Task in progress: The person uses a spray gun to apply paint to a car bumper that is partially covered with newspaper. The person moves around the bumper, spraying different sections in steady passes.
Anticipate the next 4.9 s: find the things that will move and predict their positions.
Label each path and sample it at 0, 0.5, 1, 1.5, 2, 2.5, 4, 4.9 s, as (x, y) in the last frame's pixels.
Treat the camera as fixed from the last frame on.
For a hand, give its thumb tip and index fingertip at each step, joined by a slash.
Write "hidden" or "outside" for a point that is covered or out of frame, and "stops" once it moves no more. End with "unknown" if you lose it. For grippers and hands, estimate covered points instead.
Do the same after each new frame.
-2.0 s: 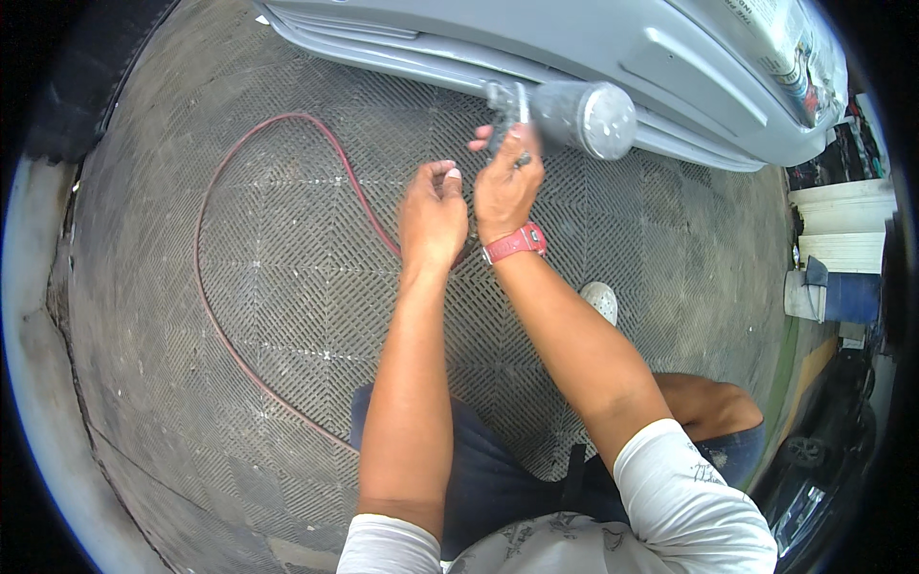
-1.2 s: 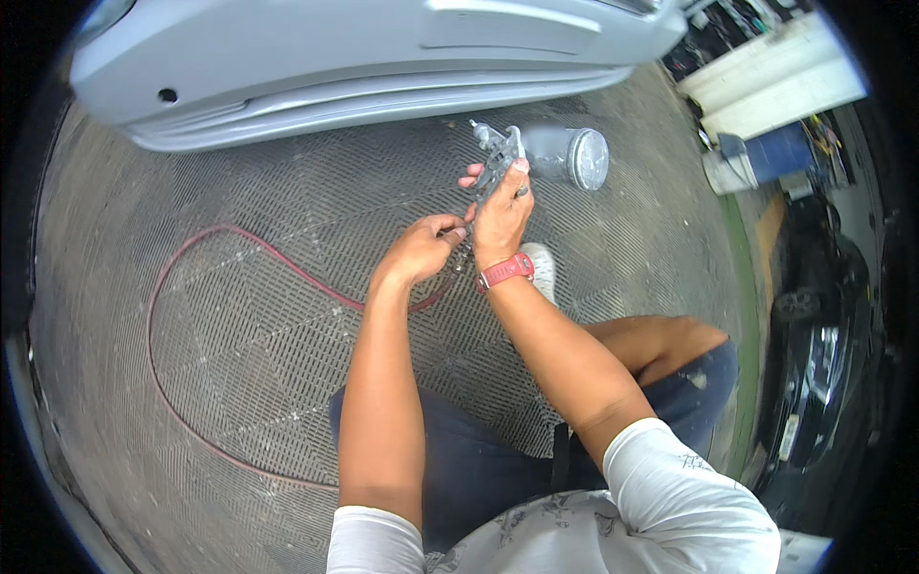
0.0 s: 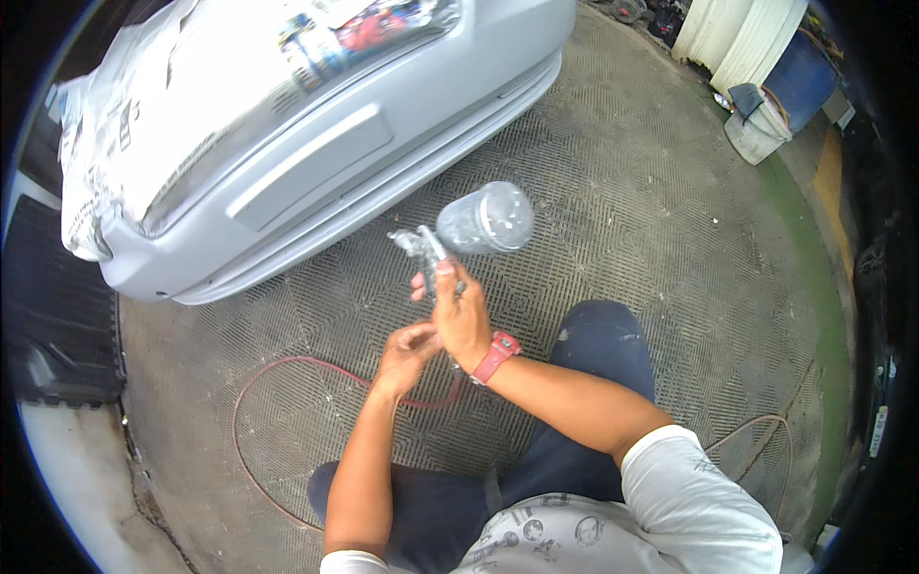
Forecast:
grey paint spray gun with cup: (451, 235) (495, 199) (568, 154) (471, 203) (576, 160) (529, 163) (574, 118) (585, 111)
red air hose: (287, 359) (349, 335) (367, 327) (344, 336) (354, 318) (344, 421) (348, 339) (348, 339)
left hand: (443, 338)/(449, 330) (474, 312)/(478, 303) (521, 260)/(521, 253) (480, 309)/(481, 298) (505, 269)/(518, 286) (331, 435)/(306, 422) (531, 186)/(536, 142) (537, 179)/(500, 144)
right hand: (435, 261)/(426, 240) (479, 228)/(466, 203) (560, 172)/(529, 175) (469, 224)/(444, 219) (576, 165)/(539, 176) (532, 167)/(500, 185) (569, 123)/(557, 133) (585, 113)/(567, 133)

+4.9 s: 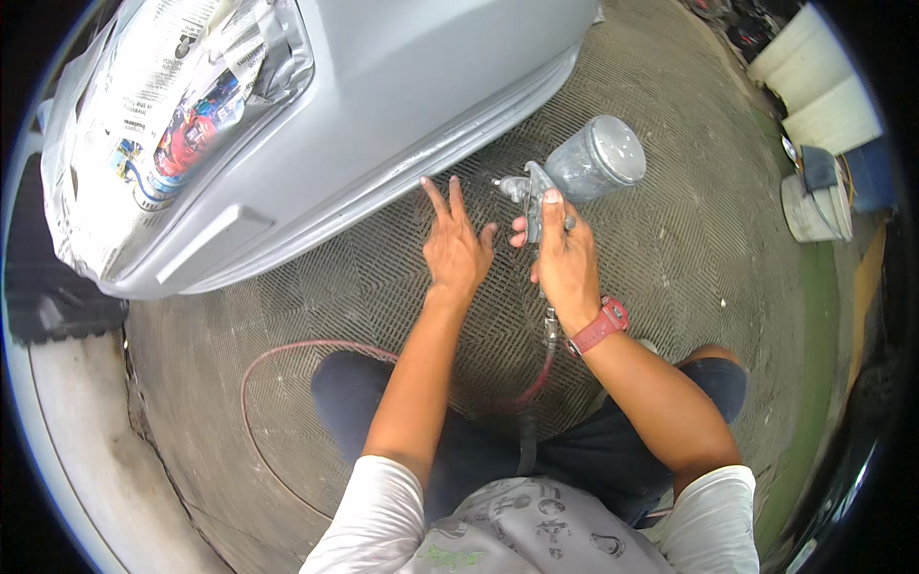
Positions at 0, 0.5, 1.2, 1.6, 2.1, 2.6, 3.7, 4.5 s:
grey paint spray gun with cup: (557, 177) (522, 169) (546, 154) (534, 172) (624, 134) (455, 232) (460, 278) (485, 259)
red air hose: (299, 343) (286, 352) (284, 353) (281, 354) (351, 383) (313, 425) (247, 395) (247, 395)
left hand: (490, 230)/(449, 181) (529, 252)/(523, 240) (533, 248)/(539, 241) (532, 270)/(535, 266) (453, 392)/(414, 402) (366, 422)/(356, 434) (404, 263)/(357, 256) (402, 222)/(359, 219)
right hand: (547, 190)/(525, 199) (516, 188)/(493, 197) (540, 164)/(514, 178) (535, 179)/(503, 191) (628, 134)/(583, 144) (439, 265)/(434, 235) (449, 300)/(445, 300) (475, 279)/(469, 276)

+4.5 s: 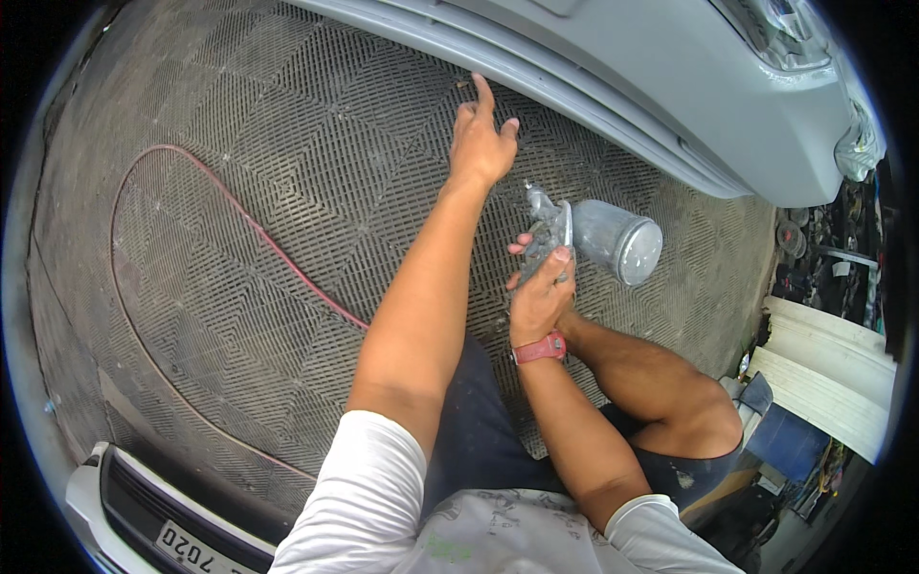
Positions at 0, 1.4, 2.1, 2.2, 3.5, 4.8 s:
grey paint spray gun with cup: (577, 232) (553, 199) (474, 91) (493, 97) (669, 252) (733, 263)
red air hose: (169, 146) (156, 138) (157, 143) (155, 145) (298, 193) (395, 216)
left hand: (515, 125)/(476, 82) (463, 246)/(470, 240) (412, 198)/(426, 189) (432, 210)/(445, 201) (492, 259)/(481, 238) (541, 362)/(565, 307)
right hand: (561, 241)/(537, 229) (522, 198)/(522, 178) (424, 101)/(419, 91) (454, 118)/(453, 102) (665, 260)/(633, 247) (732, 264)/(709, 260)

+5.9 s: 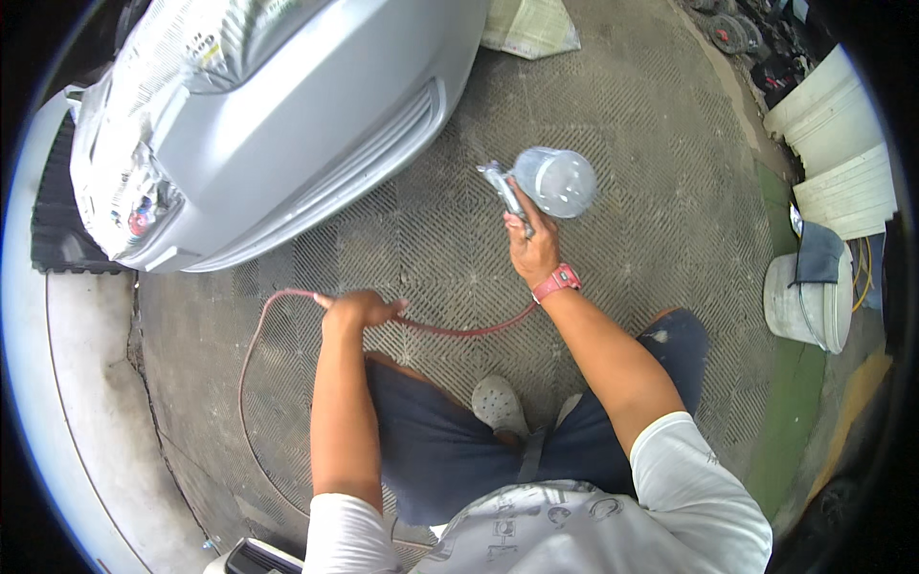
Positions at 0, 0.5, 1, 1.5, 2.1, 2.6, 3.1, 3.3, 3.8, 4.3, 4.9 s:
grey paint spray gun with cup: (531, 184) (442, 211) (512, 170) (541, 74) (549, 59) (542, 107) (611, 71) (619, 69) (617, 71) (595, 82) (548, 79)
red air hose: (304, 293) (355, 263) (318, 298) (438, 350) (487, 328) (552, 242) (584, 203) (584, 203) (584, 203) (584, 203) (461, 305)
left hand: (406, 302)/(378, 316) (457, 313)/(432, 309) (413, 325)/(384, 343) (447, 344)/(417, 351) (520, 325)/(479, 307) (499, 241)/(473, 184) (497, 95)/(465, 46) (487, 90)/(455, 43) (483, 94)/(452, 49) (501, 157)/(469, 119) (532, 358)/(519, 348)
right hand: (509, 213)/(511, 183) (432, 245)/(428, 221) (508, 187)/(490, 182) (538, 75)/(518, 96) (545, 66)/(530, 86) (546, 130)/(529, 127) (615, 80)/(586, 92) (623, 80)/(593, 86) (624, 79)/(591, 92) (601, 79)/(564, 102) (553, 82)/(533, 108)

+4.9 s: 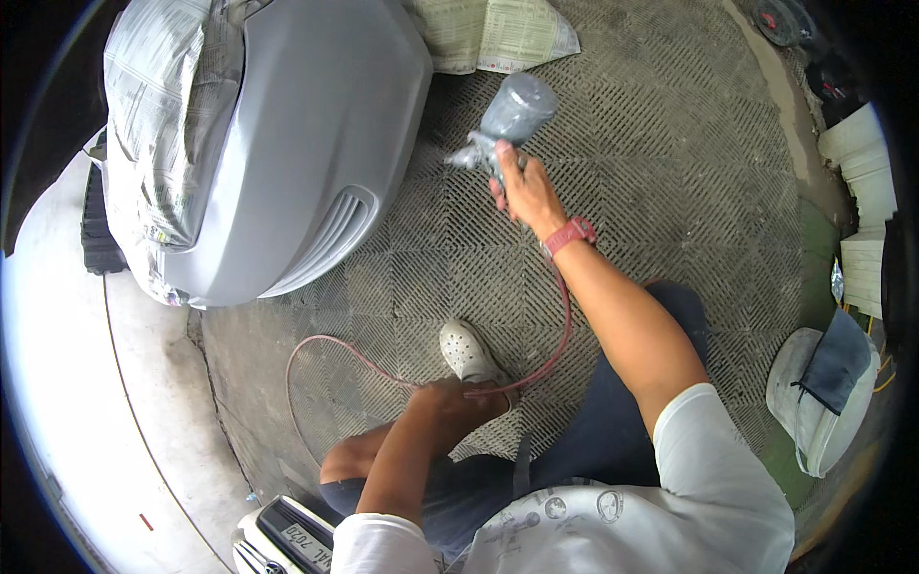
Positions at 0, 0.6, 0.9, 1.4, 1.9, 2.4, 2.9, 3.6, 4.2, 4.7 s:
grey paint spray gun with cup: (498, 132) (504, 78) (465, 177) (510, 35) (488, 64) (480, 82) (525, 87) (524, 127) stops
red air hose: (395, 380) (415, 397) (343, 382) (328, 396) (324, 389) (324, 382) (425, 351) stops
left hand: (479, 410)/(478, 394) (431, 415)/(418, 393) (449, 397)/(430, 372) (450, 386)/(433, 363) (454, 382)/(434, 356) (455, 375)/(436, 350) (453, 288)/(437, 244) (438, 154)/(432, 118) (432, 149)/(428, 120) (439, 153)/(434, 123)
right hand: (496, 143)/(487, 167) (498, 101)/(489, 117) (464, 217)/(455, 206) (498, 47)/(499, 68) (483, 94)/(483, 104) (473, 105)/(476, 108) (511, 121)/(498, 103) (503, 165)/(497, 143) stops

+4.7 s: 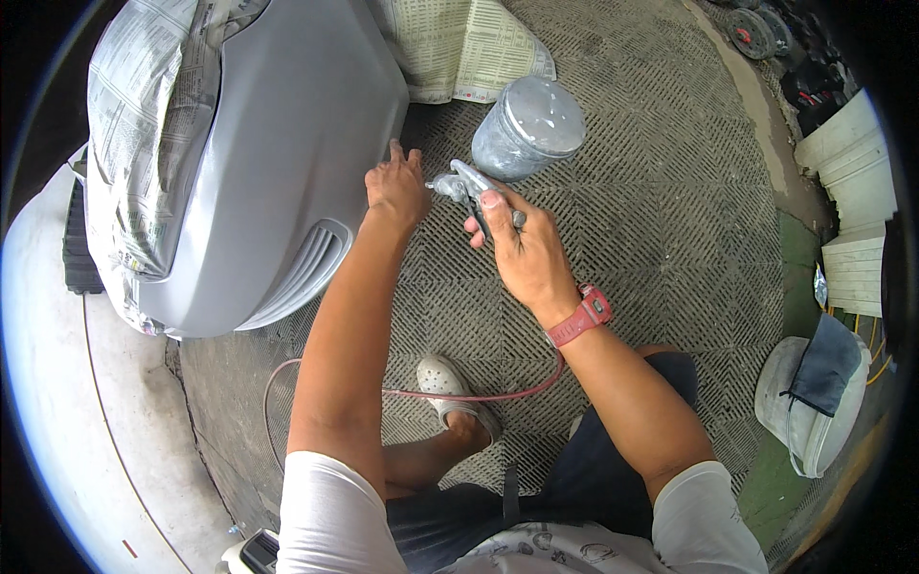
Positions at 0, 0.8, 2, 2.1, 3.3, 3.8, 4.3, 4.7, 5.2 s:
grey paint spray gun with cup: (498, 158) (496, 159) (464, 114) (461, 128) (430, 99) (411, 80) outside (383, 77) outside
red air hose: (399, 393) (399, 393) (301, 431) (299, 440) (290, 456) (284, 458) (270, 469) (281, 458) (279, 459)
left hand: (413, 185)/(409, 154) (422, 195)/(407, 163) (414, 430)/(403, 410) (410, 444)/(399, 425) (422, 431)/(413, 423) (424, 433)/(414, 424) (431, 427)/(418, 404) (435, 433)/(426, 418) (437, 431)/(425, 414)
right hand: (479, 193)/(470, 178) (482, 192)/(466, 198) (465, 152)/(457, 158) (460, 182)/(449, 174) (430, 138)/(430, 153) (415, 105)/(417, 132) outside (388, 122)/(398, 144) outside/(424, 47)

